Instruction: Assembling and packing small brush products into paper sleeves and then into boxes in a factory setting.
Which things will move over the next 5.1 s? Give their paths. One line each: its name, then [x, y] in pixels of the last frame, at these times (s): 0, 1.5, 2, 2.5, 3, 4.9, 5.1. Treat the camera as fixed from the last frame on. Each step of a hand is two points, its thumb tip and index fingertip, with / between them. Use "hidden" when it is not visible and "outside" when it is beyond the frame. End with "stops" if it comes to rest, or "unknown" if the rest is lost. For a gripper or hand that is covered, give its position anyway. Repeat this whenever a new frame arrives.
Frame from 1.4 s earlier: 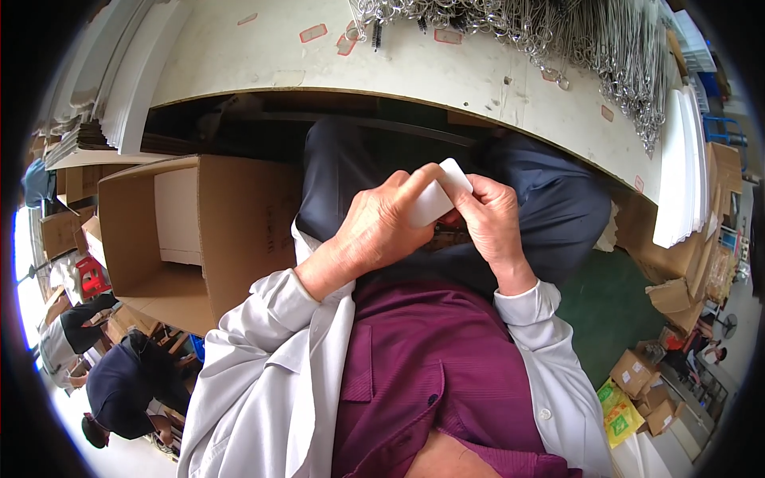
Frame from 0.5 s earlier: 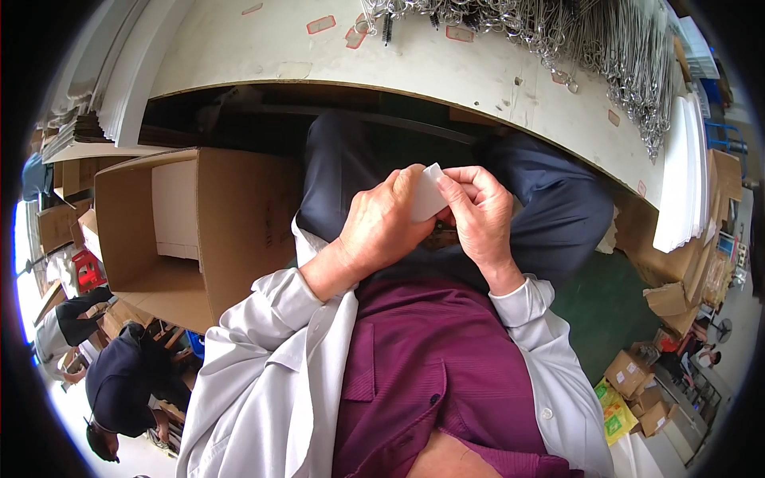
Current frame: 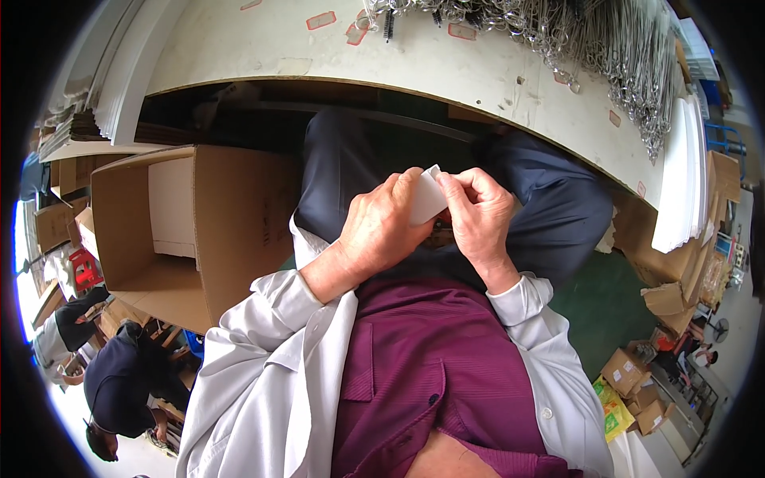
long white paper box: [424, 197] [209, 86] [170, 37] [158, 43] [155, 56] [161, 48] [161, 48]
left hand: [426, 216]/[417, 172] [209, 111]/[201, 100] [167, 55]/[162, 50] [142, 100]/[110, 98] [143, 115]/[132, 140] [129, 107]/[109, 131] [127, 108]/[110, 130]
right hand: [443, 176]/[444, 189] [454, 83]/[455, 73] [449, 78]/[449, 72] [450, 79]/[448, 73] [452, 76]/[450, 70] [456, 74]/[456, 70] [456, 74]/[456, 69]

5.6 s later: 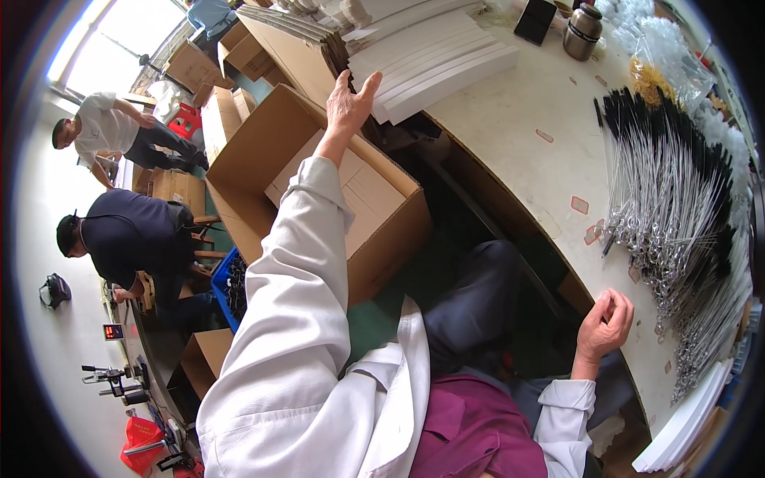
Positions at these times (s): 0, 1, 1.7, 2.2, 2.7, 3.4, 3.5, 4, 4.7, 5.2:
long white paper box: hidden hidden [686, 415] [683, 419] [682, 349] [581, 326] [579, 324] [554, 314] [549, 324] [550, 326]
left hand: [381, 75]/[341, 72] [416, 111]/[413, 88] [541, 310]/[556, 293] [540, 327]/[549, 314] [583, 373]/[614, 363] [571, 342]/[609, 325] [568, 339]/[605, 322] [554, 332]/[590, 319] [545, 341]/[582, 326] [552, 349]/[581, 330]

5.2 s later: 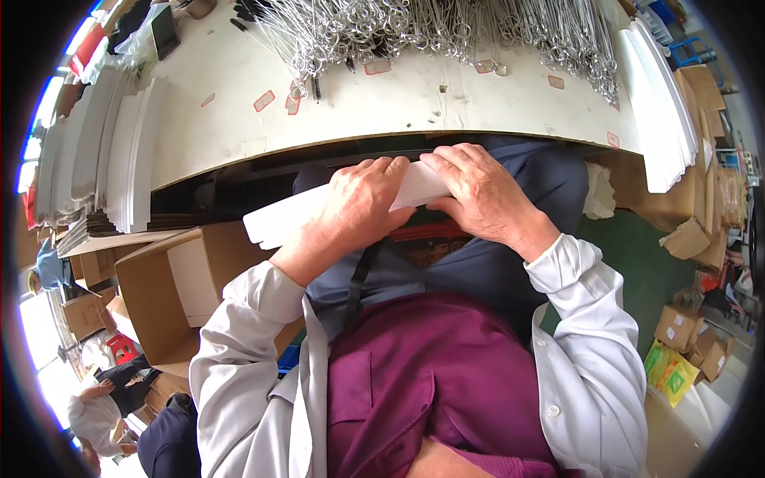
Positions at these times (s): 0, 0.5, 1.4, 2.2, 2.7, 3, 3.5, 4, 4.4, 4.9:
long white paper box: [359, 198] [381, 185] [395, 98] [410, 119] [406, 160] [380, 196] [399, 197] [395, 206] [392, 214] [388, 222]
left hand: [398, 205]/[400, 163] [397, 202]/[398, 153] [396, 118]/[392, 76] [333, 155]/[326, 113] [343, 200]/[334, 158] [403, 211]/[387, 169] [403, 221]/[385, 172] [413, 219]/[388, 181] [413, 222]/[388, 195] [403, 220]/[381, 200]
right hand: [436, 199]/[430, 157] [434, 204]/[427, 150] [458, 116]/[445, 79] [467, 140]/[485, 91] [481, 150]/[473, 122] [432, 172]/[420, 135] [423, 192]/[424, 179] [399, 213]/[399, 217] [398, 216]/[399, 205] [399, 221]/[396, 204]

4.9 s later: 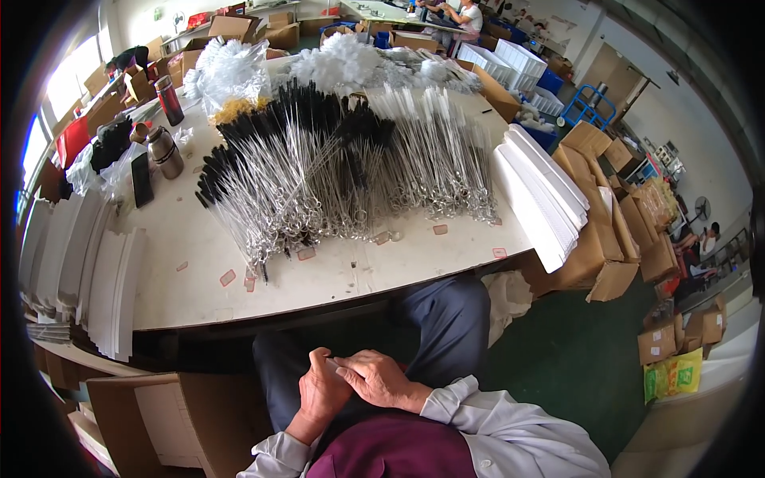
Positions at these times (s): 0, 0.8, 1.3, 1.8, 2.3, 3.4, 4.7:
long white paper box: [333, 369] [340, 377] [336, 373] [334, 373] [233, 353] [188, 305] [188, 305]
left hand: [346, 367]/[326, 354] [356, 381]/[335, 364] [351, 378]/[329, 355] [351, 378]/[327, 354] [245, 333]/[218, 319] [245, 268]/[246, 278] [249, 294]/[252, 306]
right hand: [342, 368]/[337, 355] [346, 356]/[350, 361] [343, 362]/[338, 351] [337, 372]/[331, 351] [352, 300]/[353, 291] [355, 287]/[355, 282] [258, 255]/[247, 243]

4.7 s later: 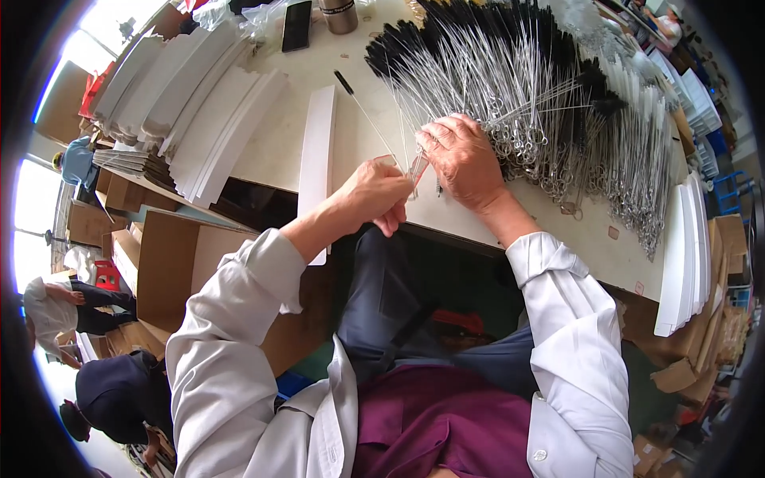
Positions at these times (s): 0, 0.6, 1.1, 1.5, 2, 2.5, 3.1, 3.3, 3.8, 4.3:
ring of black-bristled brushes: [394, 134] [370, 236] [320, 239] [274, 244] [228, 196] [478, 244] [582, 266] [601, 256] [654, 250] [650, 245]
left hand: [404, 190]/[400, 205] [348, 317]/[348, 333] [248, 311]/[263, 321] [168, 316]/[215, 268] [133, 271]/[159, 276] [282, 314]/[425, 237] [488, 295]/[484, 311] [516, 293]/[506, 315] [575, 253]/[563, 262] [622, 197]/[616, 188]
right hand: [430, 151]/[423, 133] [431, 146]/[424, 132] [430, 151]/[426, 140] [394, 162]/[393, 151] [418, 193]/[420, 187] [415, 365]/[400, 199] [593, 249]/[551, 205] [611, 237]/[564, 217] [647, 248]/[638, 232] [635, 249]/[626, 237]

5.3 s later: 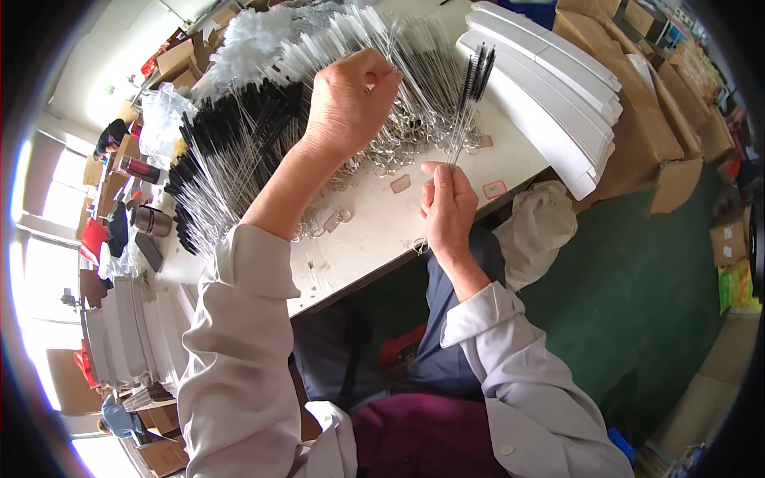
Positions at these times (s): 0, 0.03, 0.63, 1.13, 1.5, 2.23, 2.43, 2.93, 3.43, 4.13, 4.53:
long white paper box: [186, 305] [186, 305] [186, 305] [186, 305] [186, 305] [186, 305] [186, 305] [186, 305] [186, 305] [198, 351] [202, 359]
ring of black-bristled brushes: [459, 141] [457, 142] [451, 81] [384, 89] [254, 261] [281, 294] [285, 302] [284, 316] [296, 313] [297, 320] [292, 359]
ring of white-bristled brushes: [400, 74] [398, 72] [341, 65] [217, 321] [254, 344] [294, 342] [290, 340] [285, 332] [304, 321] [304, 327] [300, 363]
left hand: [396, 77]/[387, 76] [390, 75]/[382, 76] [273, 48]/[285, 50] [112, 232]/[133, 230] [218, 307]/[222, 312] [225, 303]/[230, 298] [214, 297]/[216, 295] [205, 292]/[206, 287] [210, 338]/[198, 337] [222, 340]/[211, 335] [206, 346]/[223, 326]
right hand: [441, 163]/[421, 169] [440, 160]/[421, 166] [441, 80]/[430, 82] [381, 101]/[371, 112] [278, 290]/[275, 305] [308, 324]/[307, 336] [311, 331]/[310, 343] [313, 338]/[315, 350] [325, 335]/[333, 347] [326, 340]/[338, 353] [323, 370]/[340, 382]

